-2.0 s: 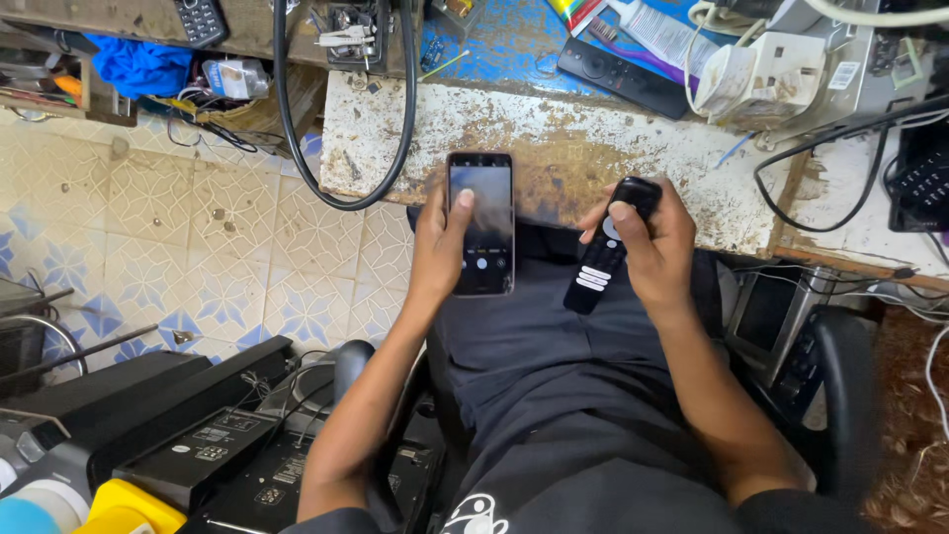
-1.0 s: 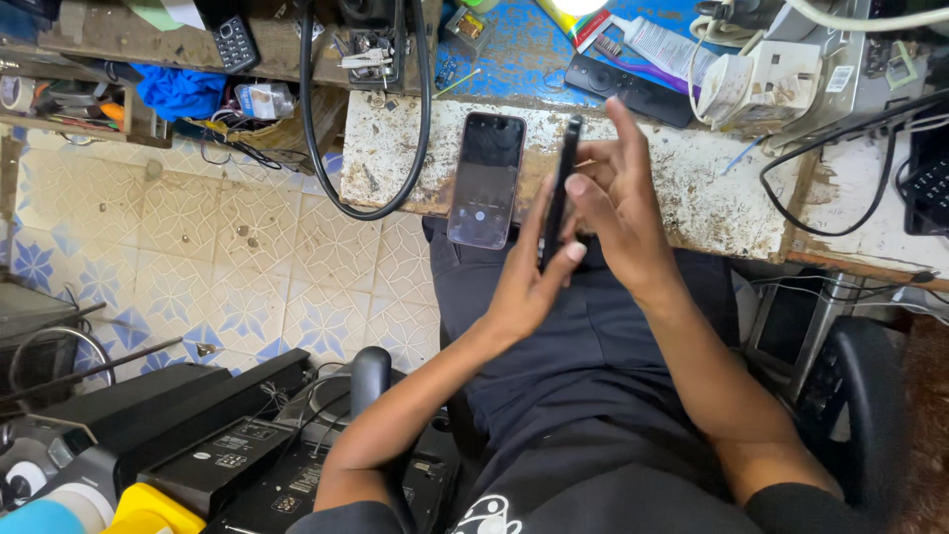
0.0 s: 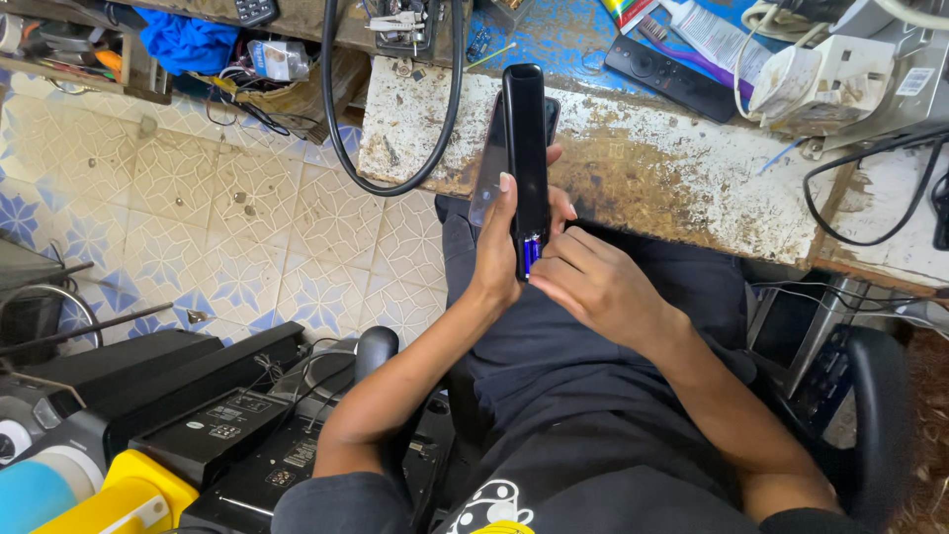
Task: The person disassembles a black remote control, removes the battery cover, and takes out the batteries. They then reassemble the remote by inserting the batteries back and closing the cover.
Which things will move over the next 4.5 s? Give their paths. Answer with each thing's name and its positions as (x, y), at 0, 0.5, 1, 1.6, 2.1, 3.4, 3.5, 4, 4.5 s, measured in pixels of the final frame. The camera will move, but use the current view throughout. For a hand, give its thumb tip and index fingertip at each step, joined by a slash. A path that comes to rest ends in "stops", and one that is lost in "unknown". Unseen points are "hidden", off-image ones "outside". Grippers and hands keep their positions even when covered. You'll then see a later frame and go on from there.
long glossy black remote with white buttons: (526, 172) (524, 173) (480, 166) (458, 152) (464, 143) (579, 167) (588, 161) (589, 137) (594, 147)
matte dark grey remote: (670, 79) (670, 79) (670, 79) (670, 79) (670, 79) (666, 71) (670, 74) (647, 122) (605, 189)
small black battery cover: hidden hidden hidden hidden hidden hidden hidden (671, 181) (631, 255)
blue battery: (535, 255) (536, 250) (521, 236) (547, 48) (545, 30) stops
blue battery: (526, 258) (529, 253) (515, 241) (494, 222) (497, 224) (560, 39) stops
left hand: (504, 186)/(557, 157) (507, 187)/(552, 160) (458, 177)/(499, 143) (437, 166)/(481, 130) (442, 161)/(486, 127) (596, 230)/(563, 163) (602, 225)/(579, 144) (579, 178)/(577, 136) (621, 167)/(640, 129)
right hand: (531, 285)/(533, 275) (528, 286)/(528, 276) (525, 262)/(521, 252) (556, 27)/(562, 27) (514, 202)/(501, 193) (633, 100)/(651, 61) (651, 117)/(665, 71) (664, 119)/(643, 96) (625, 188)/(618, 150)

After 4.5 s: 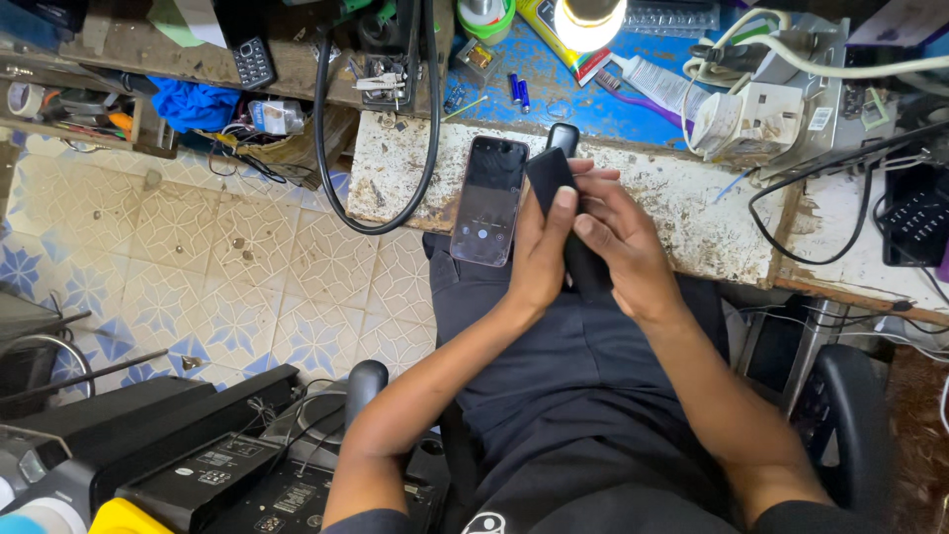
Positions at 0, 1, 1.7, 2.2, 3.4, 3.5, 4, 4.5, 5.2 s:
matte dark grey remote: (568, 223) (508, 196) (503, 197) (526, 208) (517, 206) (518, 207) (525, 212) (523, 214) (626, 155)
small black battery cover: (590, 279) (574, 240) (657, 173) stops
red battery: hidden (548, 223) (527, 245) hidden hidden hidden hidden (578, 277) (628, 247)
red battery: hidden (555, 214) (539, 239) hidden (538, 254) (539, 255) (548, 258) (551, 258) (620, 245)
left hand: (575, 202)/(592, 169) (480, 189)/(499, 166) (488, 161)/(522, 145) (529, 180)/(556, 171) (516, 170)/(551, 162) (518, 171)/(552, 165) (518, 177)/(553, 172) (520, 180)/(538, 167) (569, 215)/(543, 199)
right hand: (586, 221)/(579, 188) (554, 251)/(558, 198) (576, 236)/(569, 217) (539, 263)/(558, 266) (558, 280)/(536, 269) (561, 281)/(538, 272) (562, 291)/(544, 281) (556, 275)/(545, 246) (627, 199)/(627, 216)

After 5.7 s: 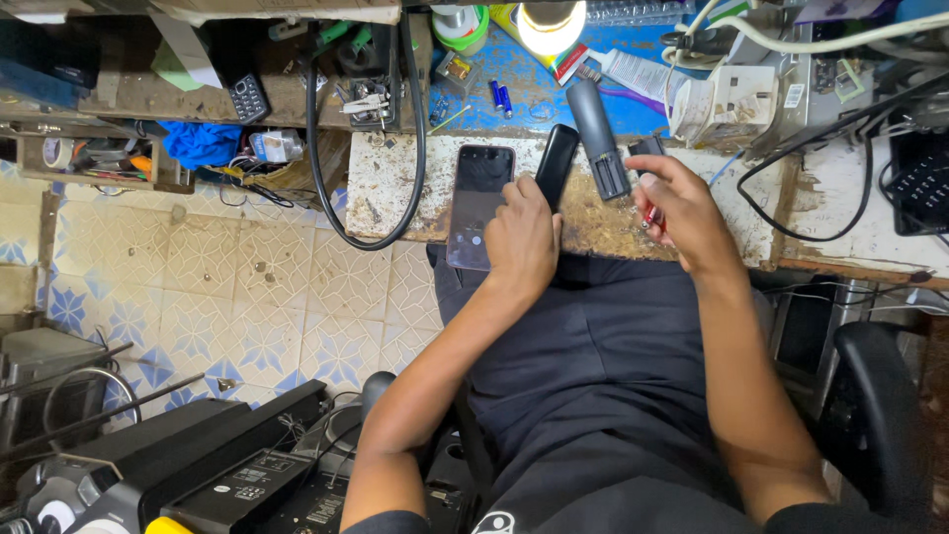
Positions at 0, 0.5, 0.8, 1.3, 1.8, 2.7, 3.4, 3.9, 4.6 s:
long glossy black remote with white buttons: (547, 185) (535, 202) (509, 192) (504, 186) (511, 194) (493, 197) (474, 191) (492, 198) (481, 193)
red battery: (651, 218) (645, 254) (626, 270) (591, 299) (577, 272) (553, 276) (559, 262) (534, 283) (507, 264)
red battery: (657, 225) (614, 230) (567, 257) (554, 257) (538, 259) (522, 278) (512, 263) (524, 266) (516, 259)
left hand: (562, 231)/(528, 204) (556, 217)/(550, 207) (513, 199)/(537, 188) (498, 199)/(530, 179) (506, 207)/(534, 188) (490, 209)/(517, 187) (469, 206)/(494, 178) (488, 210)/(514, 185) (478, 209)/(502, 183)
right hand: (649, 188)/(632, 171) (633, 227)/(611, 223) (580, 266)/(582, 256) (577, 271)/(551, 253) (541, 271)/(554, 258) (522, 281)/(511, 262) (568, 276)/(548, 239) (533, 300)/(541, 279) (524, 294)/(513, 281)

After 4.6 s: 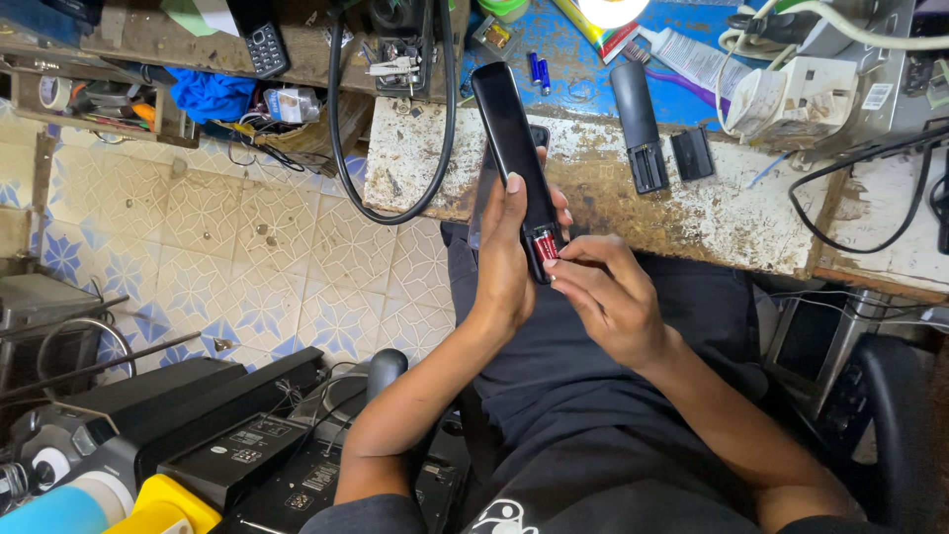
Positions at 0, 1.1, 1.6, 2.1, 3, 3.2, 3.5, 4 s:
smartphone with reddish case: (495, 188) (495, 188) (495, 188) (499, 202) (514, 262) (504, 269) (471, 274) (476, 285)
long glossy black remote with white buttons: (519, 172) (614, 198) (656, 213) (589, 229) (611, 246) (629, 230) (646, 250) (615, 250)
red battery: (541, 251) (596, 297) (632, 284) (573, 295) (588, 305) hidden hidden hidden
red battery: (550, 246) (604, 297) (641, 286) (582, 296) (594, 308) hidden hidden hidden
left hand: (516, 189)/(541, 163) (596, 242)/(615, 203) (454, 262)/(498, 266) (470, 263)/(494, 259) (492, 291)/(535, 271) (485, 292)/(529, 271) (469, 298)/(535, 278) (471, 301)/(544, 291)
right hand: (558, 284)/(547, 269) (582, 269)/(588, 224) (616, 259)/(610, 242) (564, 246)/(551, 226) (575, 272)/(559, 256) (651, 260)/(594, 218) (610, 267)/(621, 229) (598, 259)/(599, 242)

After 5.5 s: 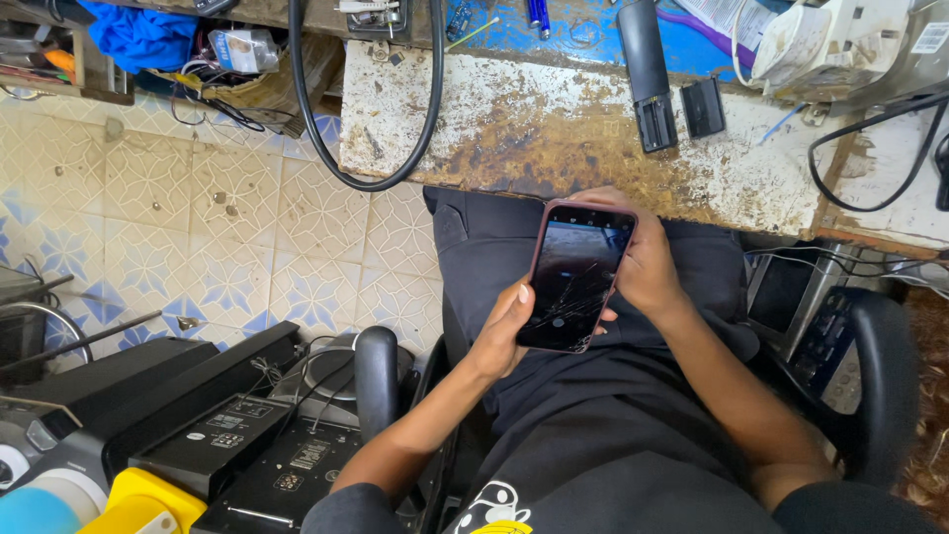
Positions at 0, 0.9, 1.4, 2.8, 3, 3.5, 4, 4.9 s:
smartphone with reddish case: (574, 277) (574, 277) (573, 278) (564, 274) (564, 274) (564, 273) (543, 255) (487, 128)
long glossy black remote with white buttons: hidden hidden hidden hidden hidden hidden (603, 215) (646, 239)
left hand: (533, 293)/(589, 278) (520, 293)/(566, 281) (525, 296)/(570, 284) (523, 290)/(579, 277) (523, 290)/(580, 277) (524, 289)/(579, 277) (504, 269)/(561, 253) (498, 139)/(444, 108)
right hand: (575, 248)/(571, 214) (565, 247)/(564, 215) (571, 256)/(562, 216) (581, 228)/(576, 201) (564, 238)/(577, 202) (564, 239)/(577, 203) (581, 233)/(581, 203) (669, 194)/(676, 161)

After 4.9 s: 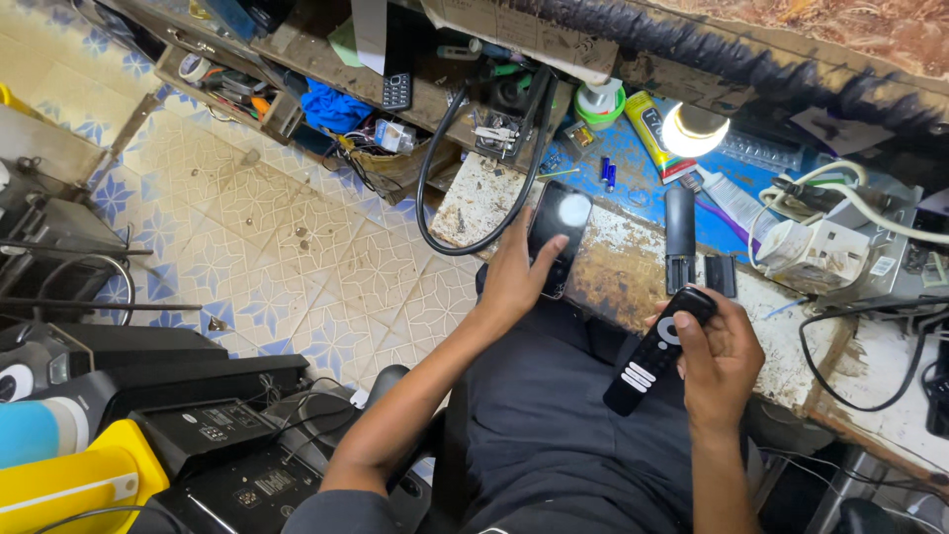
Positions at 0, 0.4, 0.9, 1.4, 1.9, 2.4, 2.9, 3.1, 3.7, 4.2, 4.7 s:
long glossy black remote with white buttons: (658, 352) (640, 322) (599, 270) (543, 255) (548, 254) (544, 250) (561, 249) (559, 250) (533, 248) stops
left hand: (565, 243)/(530, 214) (581, 278)/(534, 234) (599, 320)/(597, 260) (534, 271)/(566, 250) (540, 266)/(570, 253) (534, 258)/(565, 249) (554, 260)/(580, 277) (550, 259)/(578, 275) (520, 257)/(555, 249) (523, 261)/(561, 253) (525, 262)/(563, 251)
right hand: (683, 320)/(693, 298) (673, 288)/(678, 251) (643, 263)/(665, 224) (541, 322)/(543, 312) (542, 326)/(546, 314) (541, 328)/(543, 318) (535, 337)/(543, 333) (533, 342)/(546, 341) (534, 338)/(533, 336) (545, 332)/(547, 319) (538, 337)/(541, 320)

